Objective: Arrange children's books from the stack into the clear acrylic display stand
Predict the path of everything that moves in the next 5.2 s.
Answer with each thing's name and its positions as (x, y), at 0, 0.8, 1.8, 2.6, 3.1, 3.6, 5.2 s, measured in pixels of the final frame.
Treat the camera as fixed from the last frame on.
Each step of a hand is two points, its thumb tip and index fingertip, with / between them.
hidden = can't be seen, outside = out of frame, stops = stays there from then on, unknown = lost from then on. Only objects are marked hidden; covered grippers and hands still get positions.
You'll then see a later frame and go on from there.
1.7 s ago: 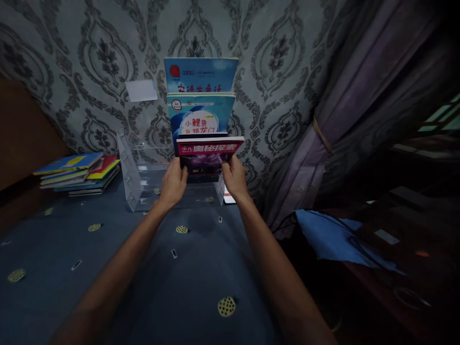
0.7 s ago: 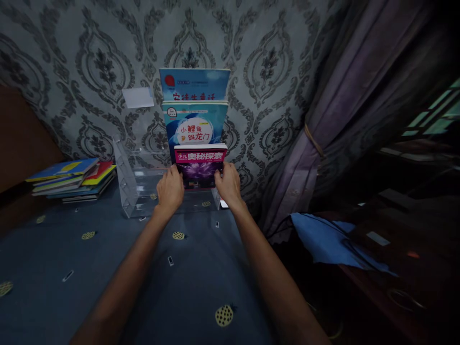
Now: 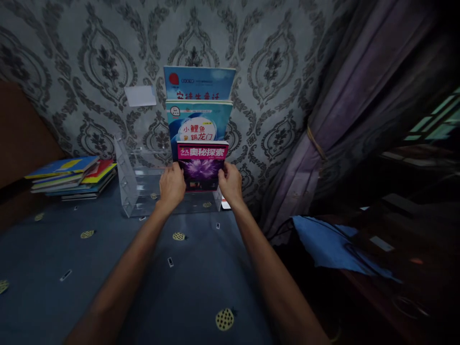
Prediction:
left hand: (180, 171)/(179, 169) (179, 171)/(180, 173) (179, 173)/(179, 173) (107, 169)/(114, 165) (82, 174)/(67, 168) (86, 172)/(74, 171) (78, 173)/(75, 167)
right hand: (220, 170)/(216, 167) (222, 165)/(219, 168) (222, 166)/(219, 164) (161, 205)/(154, 204) (139, 253)/(140, 256) (141, 254)/(142, 255) (143, 251)/(139, 253)

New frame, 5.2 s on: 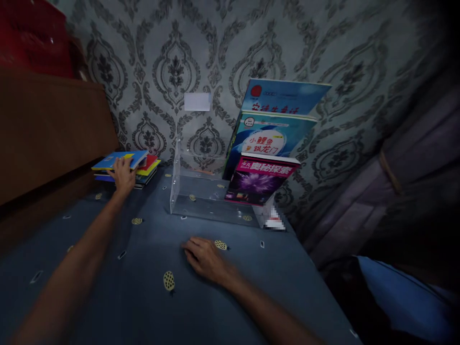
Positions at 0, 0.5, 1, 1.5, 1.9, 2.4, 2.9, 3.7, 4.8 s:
blue book with yellow label: (121, 160) (130, 153) (111, 166) (96, 194) (104, 175) (112, 180) (128, 223) (132, 232) (206, 290)
left hand: (136, 165)/(133, 158) (137, 152)/(135, 148) (109, 170)/(108, 162) (94, 214)/(105, 197) (98, 184)/(97, 178) (105, 187)/(104, 181) (131, 250)/(136, 233) (123, 216)/(120, 209) (203, 256)/(203, 236)
right hand: (186, 251)/(183, 252) (186, 250)/(185, 252) (186, 249)/(183, 250) (187, 250)/(182, 250) (186, 250)/(182, 250) (187, 249)/(183, 252) (187, 249)/(183, 251) (186, 249)/(183, 252) (206, 247)/(200, 237)

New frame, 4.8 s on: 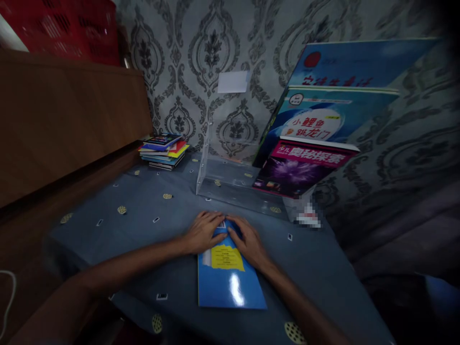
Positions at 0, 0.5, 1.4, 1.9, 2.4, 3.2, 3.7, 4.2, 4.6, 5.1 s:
blue book with yellow label: (227, 263) (256, 273) (256, 272) (256, 273) (255, 273) (254, 272) (253, 270) stops
left hand: (226, 235)/(227, 218) (258, 244)/(258, 228) (251, 237)/(257, 234) (252, 236)/(257, 233) (244, 239)/(245, 234) (254, 247)/(255, 233) (266, 245)/(273, 235) (267, 245)/(275, 237) (268, 246)/(276, 242) (282, 283)/(284, 264)
right hand: (229, 228)/(224, 218) (263, 238)/(256, 227) (272, 238)/(261, 230) (276, 238)/(265, 230) (276, 238)/(264, 230) (281, 234)/(270, 226) stops

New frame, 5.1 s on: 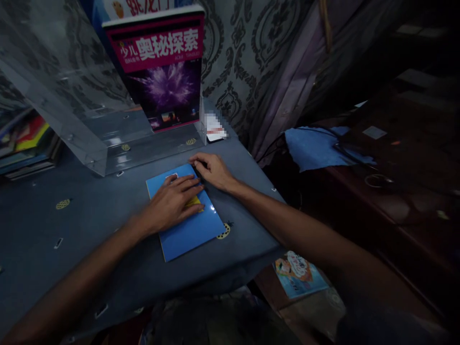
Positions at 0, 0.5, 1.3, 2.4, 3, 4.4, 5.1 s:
blue book with yellow label: (183, 208) (182, 201) (175, 186) (175, 187) (170, 190) (159, 202) (152, 201)
left hand: (204, 205)/(205, 187) (210, 232)/(210, 199) (199, 212)/(200, 185) (194, 218)/(207, 207) (150, 241)/(161, 227) (137, 217)/(137, 213) (189, 205)/(187, 195)
right hand: (195, 162)/(186, 163) (195, 162)/(186, 162) (194, 164)/(184, 164) (191, 173)/(182, 172) (187, 220)/(174, 212) (143, 324)/(129, 287) (187, 171)/(184, 180)

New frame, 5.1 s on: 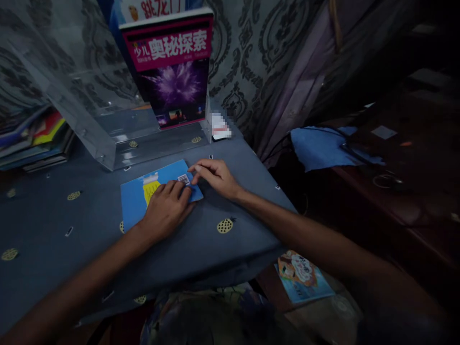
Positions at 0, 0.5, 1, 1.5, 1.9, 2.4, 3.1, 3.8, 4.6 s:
left hand: (193, 200)/(191, 190) (193, 197)/(192, 190) (193, 196)/(192, 189) (193, 200)/(190, 191) (167, 209)/(168, 192) (169, 233)/(164, 202) (162, 234)/(167, 211) (165, 227)/(168, 215) (163, 227)/(167, 217)
right hand: (193, 166)/(189, 174) (194, 174)/(191, 180) (195, 183)/(190, 182) (195, 199)/(190, 190) (196, 190)/(192, 189) (184, 170)/(180, 171) (184, 174)/(176, 170) (172, 200)/(163, 202) (171, 224)/(165, 229)

